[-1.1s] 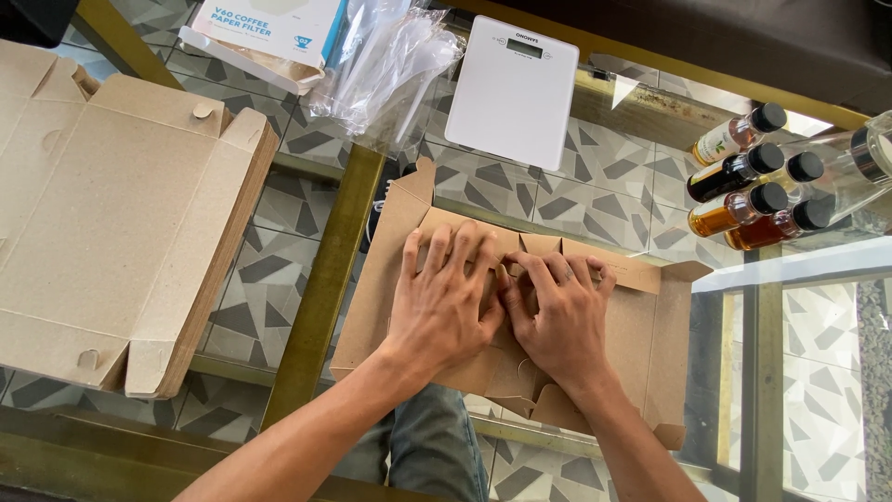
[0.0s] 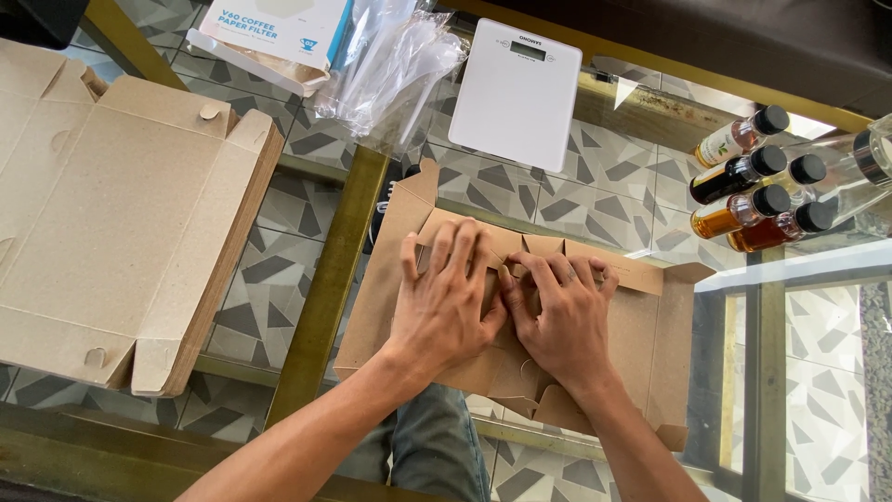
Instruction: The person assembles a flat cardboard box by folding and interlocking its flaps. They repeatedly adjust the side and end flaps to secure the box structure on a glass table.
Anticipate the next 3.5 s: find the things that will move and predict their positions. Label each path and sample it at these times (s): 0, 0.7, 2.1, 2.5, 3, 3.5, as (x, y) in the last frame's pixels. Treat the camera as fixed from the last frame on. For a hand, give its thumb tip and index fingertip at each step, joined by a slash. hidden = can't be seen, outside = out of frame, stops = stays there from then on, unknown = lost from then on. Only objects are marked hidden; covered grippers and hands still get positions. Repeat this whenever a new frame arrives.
left hand: (494, 301)/(483, 236) (486, 300)/(514, 246) (495, 297)/(474, 230) (498, 293)/(460, 228) (498, 296)/(471, 231) (497, 301)/(482, 239)

